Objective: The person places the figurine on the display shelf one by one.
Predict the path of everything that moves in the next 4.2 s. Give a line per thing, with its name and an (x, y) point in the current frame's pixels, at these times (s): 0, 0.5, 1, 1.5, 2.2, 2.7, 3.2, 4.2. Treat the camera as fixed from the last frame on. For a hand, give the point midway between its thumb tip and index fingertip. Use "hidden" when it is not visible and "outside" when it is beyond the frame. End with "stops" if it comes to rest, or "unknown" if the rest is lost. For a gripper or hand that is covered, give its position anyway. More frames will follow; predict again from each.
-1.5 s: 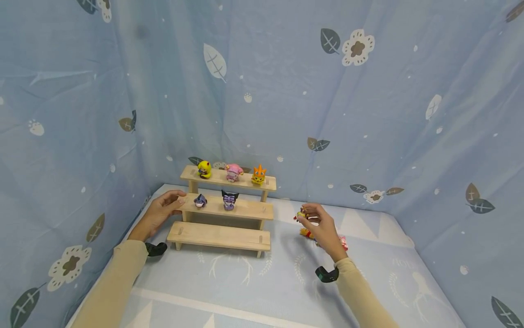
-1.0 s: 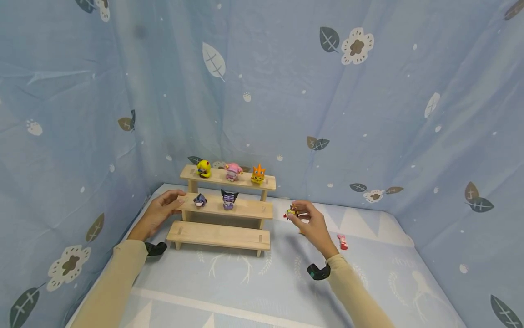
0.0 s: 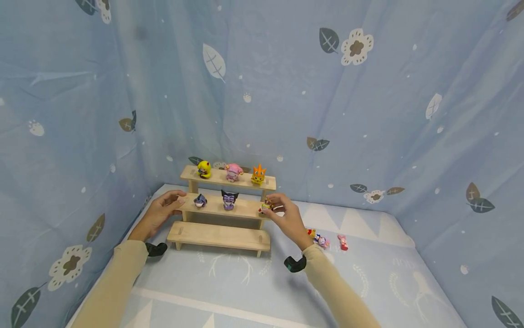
right hand: (263, 204) (253, 203) (252, 202) (258, 202) (288, 210) (308, 219) (311, 231) (321, 240)

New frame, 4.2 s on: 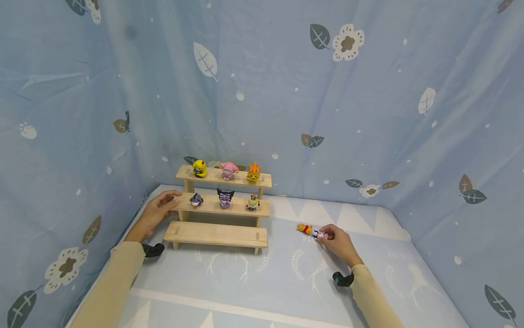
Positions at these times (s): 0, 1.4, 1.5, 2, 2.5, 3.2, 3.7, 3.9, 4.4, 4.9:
pink and purple figurine: (320, 236) (324, 227) (324, 227) (323, 226) (320, 223) (313, 224) (306, 223) (302, 222) (290, 219) (278, 220)
right hand: (318, 236) (321, 227) (321, 227) (320, 225) (318, 222) (311, 222) (305, 221) (301, 220) (288, 218) (276, 218)

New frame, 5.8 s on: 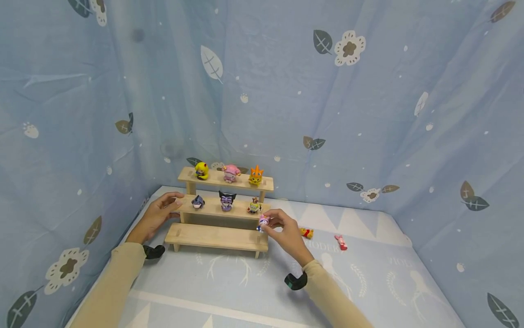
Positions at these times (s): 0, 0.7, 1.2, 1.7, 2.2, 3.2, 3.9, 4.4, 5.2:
pink and purple figurine: (263, 222) (244, 225) (217, 229) (199, 230) (193, 230) stops
right hand: (260, 221) (241, 223) (213, 229) (197, 229) (189, 231) (203, 230) (250, 227) (278, 227) (306, 228)

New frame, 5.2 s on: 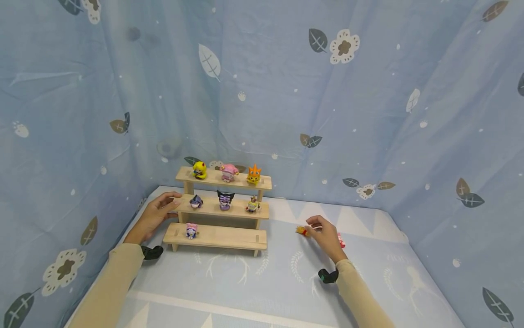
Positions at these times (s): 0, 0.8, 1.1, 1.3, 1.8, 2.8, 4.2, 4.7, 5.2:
Winnie the Pooh figurine: (303, 231) (304, 232) (305, 235) (305, 235) (305, 236) (303, 230) (293, 228) (287, 229) (277, 229)
right hand: (304, 225) (300, 230) (300, 232) (301, 232) (300, 233) (301, 227) (290, 226) (283, 227) (274, 227)

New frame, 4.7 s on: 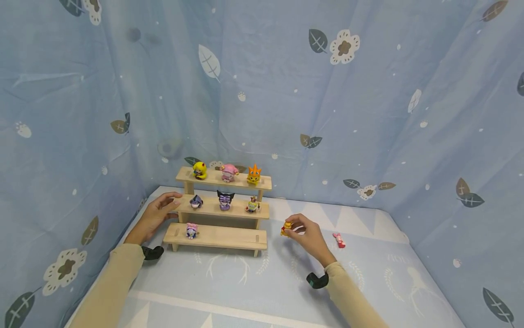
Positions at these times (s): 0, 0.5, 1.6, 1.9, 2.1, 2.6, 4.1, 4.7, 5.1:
Winnie the Pooh figurine: (287, 229) (277, 229) (255, 232) (249, 232) (245, 234) (236, 233) (222, 232) stops
right hand: (283, 227) (273, 227) (252, 229) (246, 230) (242, 232) (232, 231) (223, 232) (277, 229) (305, 231)

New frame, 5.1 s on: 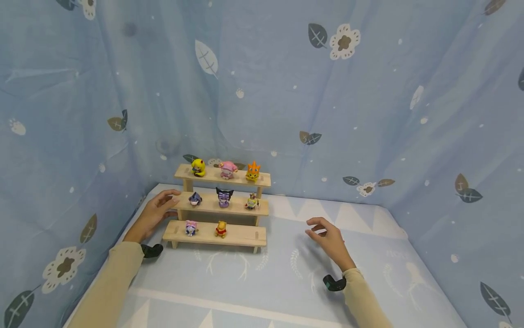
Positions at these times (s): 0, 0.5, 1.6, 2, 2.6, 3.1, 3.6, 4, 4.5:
pink and red Piglet figurine: (338, 236) (338, 236) (336, 235) (335, 236) (334, 236) (330, 227) (322, 225) (315, 223) (308, 223)
right hand: (304, 228) (326, 232) (335, 232) (329, 234) (330, 233) (326, 226) (318, 224) (312, 223) (304, 223)

